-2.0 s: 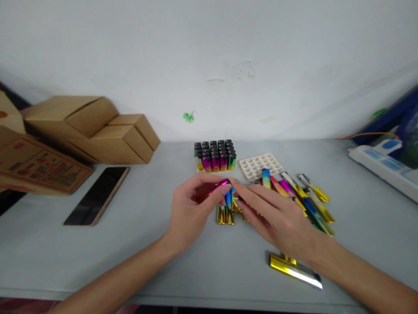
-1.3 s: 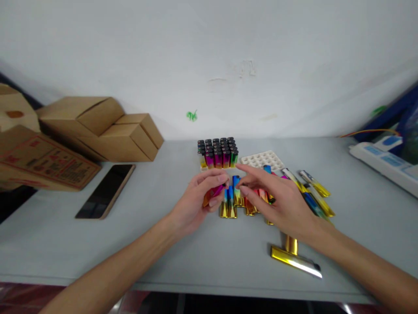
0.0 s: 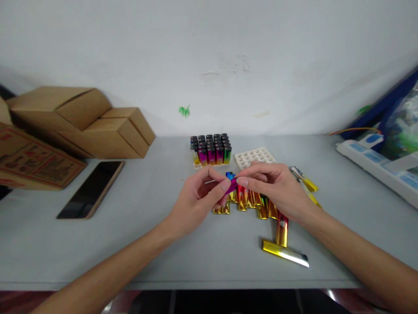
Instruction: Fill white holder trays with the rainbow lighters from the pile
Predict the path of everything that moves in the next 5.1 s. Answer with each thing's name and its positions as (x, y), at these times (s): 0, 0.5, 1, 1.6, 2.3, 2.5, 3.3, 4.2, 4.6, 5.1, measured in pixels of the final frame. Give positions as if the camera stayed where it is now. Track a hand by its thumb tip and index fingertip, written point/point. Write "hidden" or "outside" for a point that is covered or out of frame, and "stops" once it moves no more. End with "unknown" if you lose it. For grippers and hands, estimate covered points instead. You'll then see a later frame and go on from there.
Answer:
magenta and gold lighter: (225, 190) (223, 190) (220, 191) (221, 188) (219, 189) (220, 190) (222, 192) (223, 191) (224, 199) (222, 207)
left hand: (234, 183)/(222, 189) (233, 188)/(228, 188) (238, 194)/(231, 187) (235, 193)/(232, 185) (231, 194)/(231, 187) (231, 194)/(231, 188) (233, 196)/(232, 192) (232, 189)/(230, 179) (230, 186)/(229, 176) (228, 192)/(229, 182)
right hand: (238, 182)/(235, 179) (238, 187)/(233, 182) (241, 190)/(233, 180) (243, 189)/(236, 179) (242, 189)/(236, 182) (241, 190)/(238, 185) (245, 193)/(238, 183) (252, 173)/(251, 183) (249, 179)/(234, 177) (248, 187)/(244, 185)

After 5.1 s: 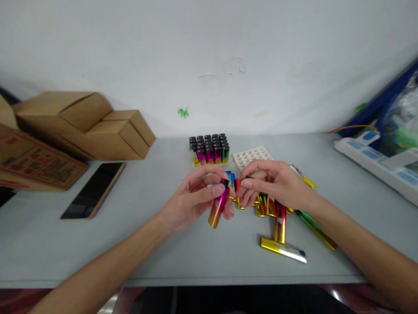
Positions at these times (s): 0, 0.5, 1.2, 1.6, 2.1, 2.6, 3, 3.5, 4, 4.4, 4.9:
magenta and gold lighter: (219, 204) (217, 204) (220, 185) (224, 185) (226, 185) (225, 189) (227, 185) (227, 185) (228, 185) (226, 187) (227, 190)
small black lighter cap: (247, 178) (237, 173) (241, 175) (239, 176) (237, 181) (239, 183) (237, 181) (238, 179) (238, 181) (236, 183) (237, 187)
left hand: (224, 189)/(226, 180) (222, 189)/(226, 181) (226, 181)/(227, 172) (232, 191)/(233, 176) (233, 193)/(235, 177) (233, 195)/(239, 180) (233, 194)/(235, 177) (235, 192)/(235, 176) (236, 192)/(238, 177) (235, 193)/(239, 178) (238, 197)/(242, 184)
right hand: (244, 184)/(241, 183) (243, 176)/(232, 177) (247, 182)/(236, 173) (246, 182)/(236, 170) (240, 190)/(233, 178) (241, 192)/(235, 182) (239, 188)/(235, 177) (238, 188)/(234, 178) (240, 191)/(235, 184) (241, 184)/(237, 184) (240, 191)/(236, 184)

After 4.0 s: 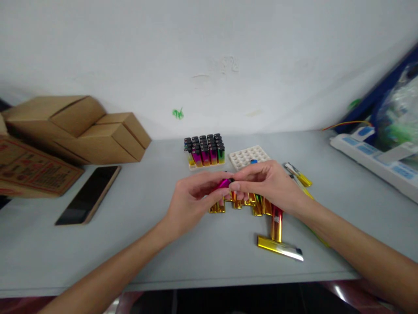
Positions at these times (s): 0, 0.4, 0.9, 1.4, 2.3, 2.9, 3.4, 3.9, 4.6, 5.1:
magenta and gold lighter: (222, 186) (220, 187) (222, 191) (220, 190) (199, 187) (195, 197) (202, 192) (201, 190) (201, 183) (197, 181)
left hand: (231, 193)/(233, 177) (229, 194)/(233, 178) (232, 198)/(237, 184) (228, 193)/(232, 182) (205, 176)/(206, 180) (199, 177)/(202, 197) (207, 174)/(201, 191) (206, 168)/(198, 189) (203, 163)/(207, 185) (201, 167)/(197, 188)
right hand: (233, 191)/(229, 184) (235, 184)/(232, 185) (234, 191)/(231, 184) (233, 181)/(232, 184) (235, 173)/(230, 185) (234, 174)/(230, 184) stops

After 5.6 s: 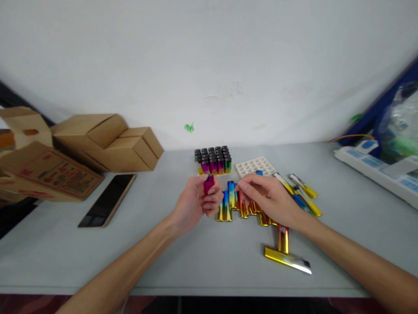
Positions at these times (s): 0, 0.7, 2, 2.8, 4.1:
magenta and gold lighter: (209, 189) (201, 179) (191, 165) (198, 169) (199, 171)
left hand: (212, 177)/(209, 194) (203, 165)/(202, 185) (194, 159)/(190, 154) (201, 169)/(198, 161) (200, 168)/(201, 163)
right hand: (240, 186)/(240, 197) (240, 187)/(242, 200) (241, 191)/(240, 197) (241, 194)/(237, 198) (241, 195)/(239, 199)

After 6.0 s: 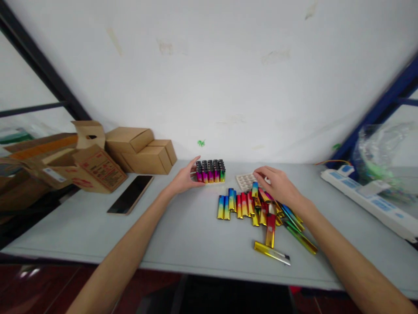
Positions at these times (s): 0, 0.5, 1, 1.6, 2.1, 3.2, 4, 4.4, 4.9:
magenta and gold lighter: (199, 176) (185, 173) stops
white tray filled with lighters: (211, 173) (197, 169) stops
silver and gold lighter: (272, 253) (272, 253) (272, 253) (272, 253) (272, 253) (279, 252) (226, 178) (223, 174) (220, 176)
left hand: (204, 184)/(200, 157) (190, 180)/(187, 154) (246, 196)/(249, 185) (256, 204)/(261, 197) (270, 230)/(277, 212) (287, 263)/(285, 252) (233, 169)/(235, 176) (234, 172)/(229, 175) (226, 173)/(219, 183)
right hand: (256, 176)/(253, 177) (265, 178)/(257, 176) (260, 181)/(255, 177) (260, 177)/(256, 175) (266, 167)/(261, 171) (262, 172)/(259, 172) (256, 180)/(253, 174) stops

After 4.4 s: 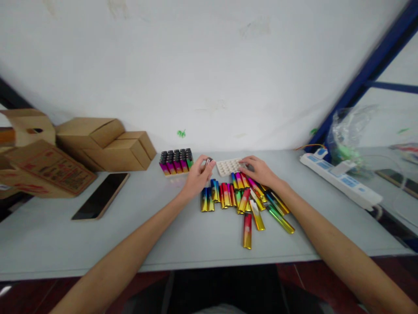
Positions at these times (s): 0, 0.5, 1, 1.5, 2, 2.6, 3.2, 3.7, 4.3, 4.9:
silver and gold lighter: (204, 166) (202, 168) (210, 160) (216, 153) (216, 156) stops
blue and gold lighter: (204, 200) (204, 200) (204, 200) (204, 200) (204, 200) (204, 200) (197, 191) (200, 171) stops
left hand: (215, 162)/(211, 167) (208, 164)/(201, 175) unknown

